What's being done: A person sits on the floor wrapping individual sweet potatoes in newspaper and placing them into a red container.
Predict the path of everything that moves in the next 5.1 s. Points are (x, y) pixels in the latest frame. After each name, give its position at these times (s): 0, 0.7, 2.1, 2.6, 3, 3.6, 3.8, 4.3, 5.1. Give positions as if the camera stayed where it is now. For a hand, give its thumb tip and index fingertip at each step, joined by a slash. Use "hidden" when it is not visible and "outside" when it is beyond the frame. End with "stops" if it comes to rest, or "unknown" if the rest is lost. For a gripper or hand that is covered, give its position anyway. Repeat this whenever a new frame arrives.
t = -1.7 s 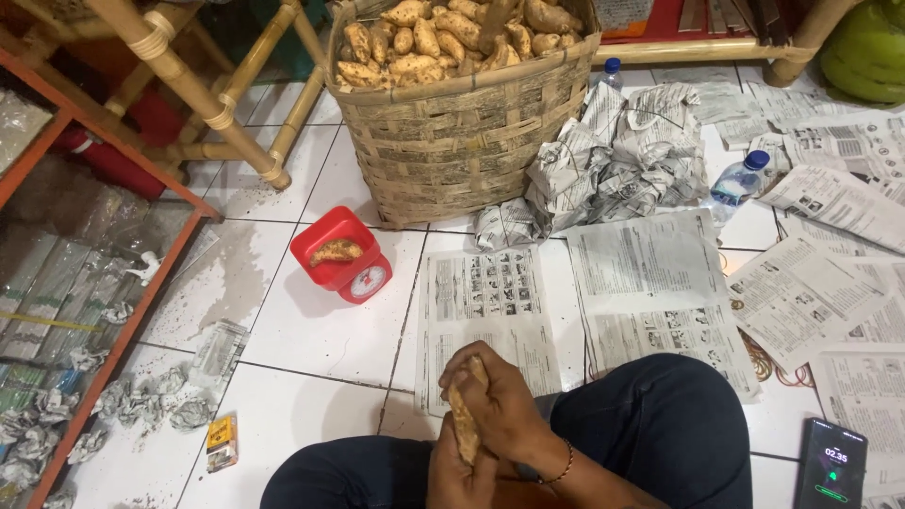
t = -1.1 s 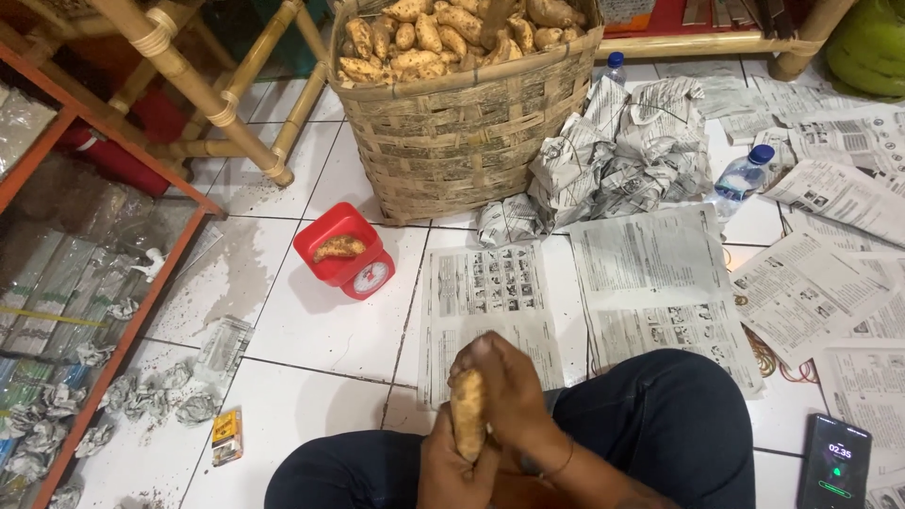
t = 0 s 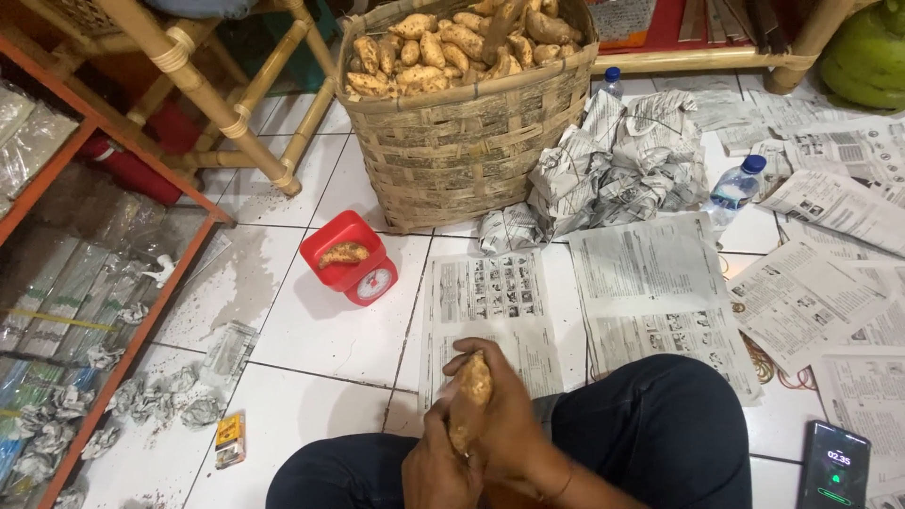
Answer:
dirt-streaked brown sweet potato: (470, 402) (477, 415) (470, 407) (471, 406) (479, 416) (467, 404) (467, 412) (466, 392) (475, 421)
left hand: (474, 448)/(448, 407) (480, 460)/(454, 410) (468, 455)/(443, 407) (475, 451)/(463, 418) (482, 444)/(460, 409) (462, 395)/(455, 361) (479, 416)/(491, 403) (470, 399)/(442, 371) (426, 422)/(466, 401)
right hand: (459, 381)/(454, 361) (479, 349)/(467, 382) (492, 362)/(491, 347) (470, 400)/(460, 363) (491, 355)/(473, 392) (480, 453)/(459, 427) (488, 453)/(457, 407) (468, 436)/(465, 369) (477, 340)/(463, 400)

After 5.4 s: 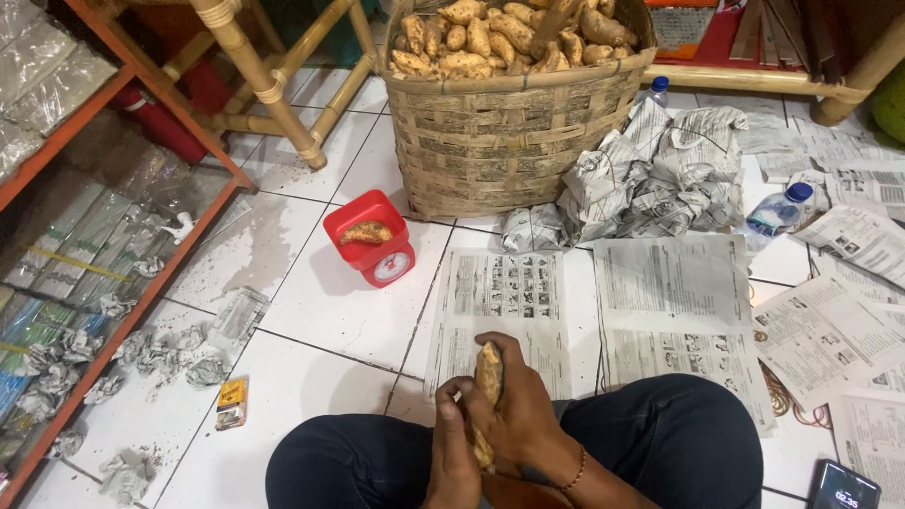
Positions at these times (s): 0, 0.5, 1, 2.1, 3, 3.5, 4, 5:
left hand: (442, 403)/(475, 378) (461, 392)/(498, 400) (454, 404)/(490, 399) (460, 413)/(472, 406) (463, 415)/(475, 400) (485, 437)/(483, 401) (490, 438)/(479, 401) (491, 435)/(475, 400)
right hand: (470, 381)/(479, 345) (473, 385)/(479, 322) (476, 378)/(473, 349) (494, 367)/(462, 352) (504, 382)/(463, 353) (501, 385)/(466, 351) (501, 399)/(466, 361) (501, 383)/(466, 361)

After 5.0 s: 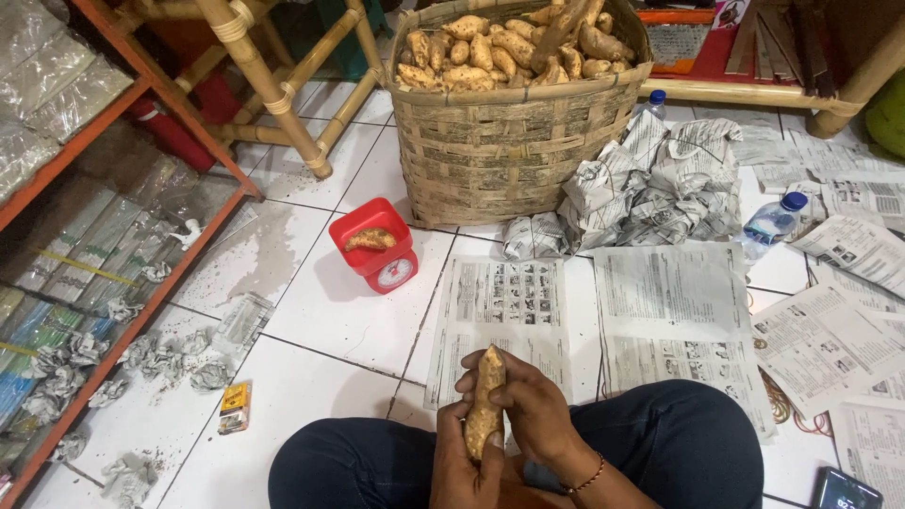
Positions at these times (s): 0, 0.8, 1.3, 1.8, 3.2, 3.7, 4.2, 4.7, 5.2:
dirt-streaked brown sweet potato: (485, 404) (481, 408) (495, 430) (487, 401) (464, 416) (457, 445) (410, 381) (391, 230) (361, 209)
left hand: (491, 441)/(476, 406) (503, 445)/(476, 411) (491, 435)/(510, 410) (477, 414)/(471, 398) (446, 390)/(461, 372) (445, 423)/(456, 410) (363, 346)/(407, 348) (418, 389)/(410, 381) (404, 374)/(406, 372)
right hand: (501, 388)/(467, 366) (486, 372)/(473, 363) (497, 362)/(472, 377) (496, 365)/(486, 363) (472, 457)/(468, 418) (502, 481)/(485, 483) (419, 419)/(421, 362) (391, 241)/(400, 243) (362, 213)/(379, 209)

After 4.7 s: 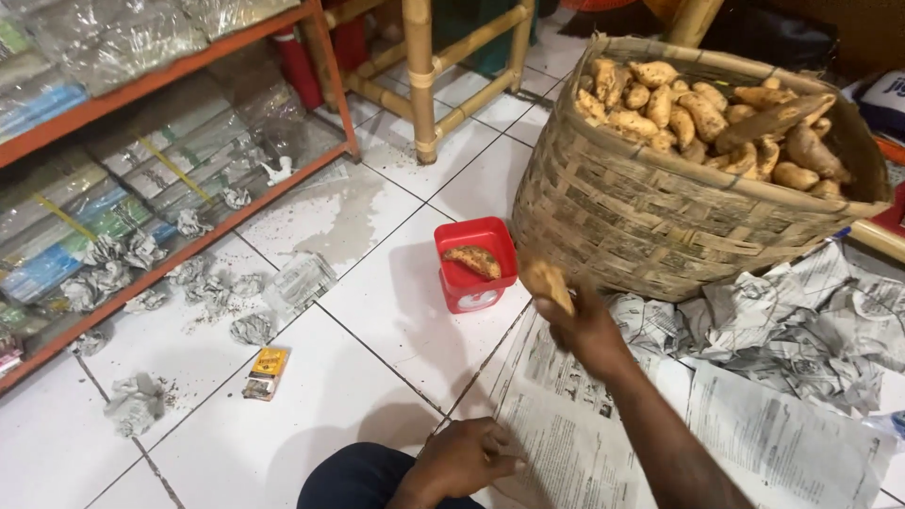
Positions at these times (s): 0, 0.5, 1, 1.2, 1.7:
dirt-streaked brown sweet potato: (547, 286) (493, 233) (484, 240) stops
left hand: (516, 473)/(500, 451) (512, 453)/(503, 443) (515, 450)/(503, 434) (515, 449)/(502, 432) (512, 444)/(497, 430)
right hand: (547, 300)/(548, 301) (497, 240)/(511, 240) (486, 244)/(504, 236) (484, 248)/(502, 239) (496, 241)/(504, 237)

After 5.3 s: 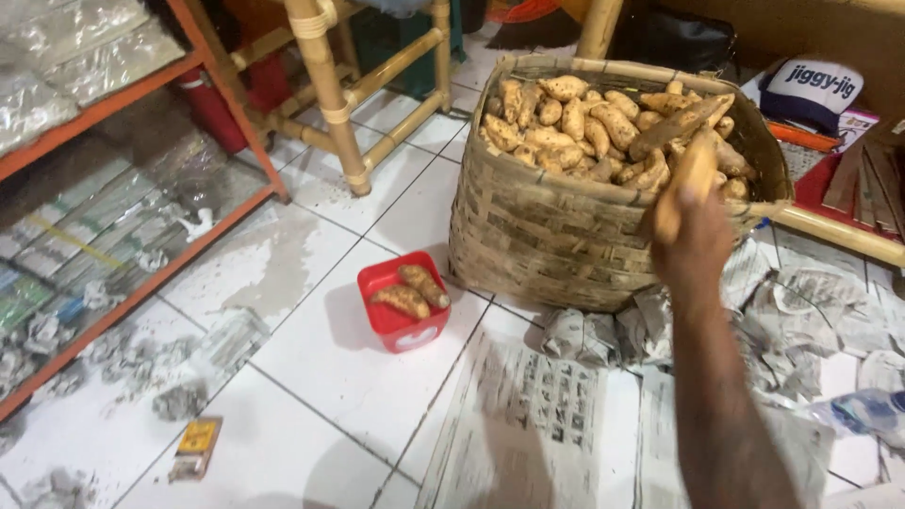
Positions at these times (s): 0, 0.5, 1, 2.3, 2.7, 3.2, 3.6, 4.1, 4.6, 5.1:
pale orange sweet potato: (687, 184) outside outside outside outside outside outside outside outside outside
right hand: (661, 201)/(674, 182) outside/(508, 507) outside outside outside outside outside outside outside outside

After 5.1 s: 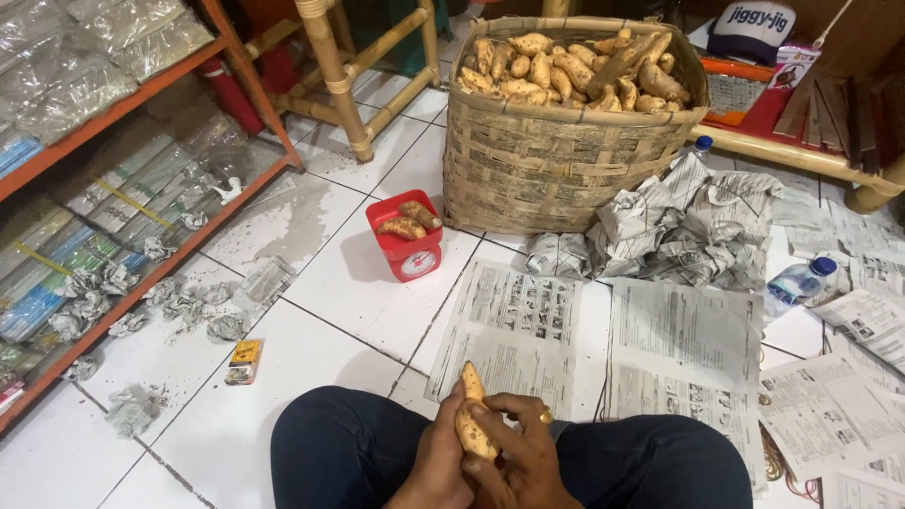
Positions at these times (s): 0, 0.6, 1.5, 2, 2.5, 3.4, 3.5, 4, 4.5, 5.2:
pale orange sweet potato: (474, 414) (492, 414) (501, 412) (492, 391) (507, 340) (498, 339) (493, 328) (503, 335) (501, 335) (469, 308)
left hand: (456, 387)/(491, 394) (467, 389)/(504, 394) (465, 406)/(499, 419) (462, 379)/(499, 407) (474, 340)/(512, 364) (507, 380)/(498, 323) (503, 375)/(485, 315) (496, 360)/(487, 315) (501, 374)/(498, 328) (454, 352)/(441, 323)
right hand: (466, 454)/(468, 413) (477, 451)/(496, 379) (482, 404)/(486, 397) (491, 366)/(479, 361) (513, 315)/(493, 329) (525, 314)/(494, 282) (494, 334)/(489, 289) (503, 317)/(501, 293) (509, 313)/(511, 297) (477, 320)/(471, 296)

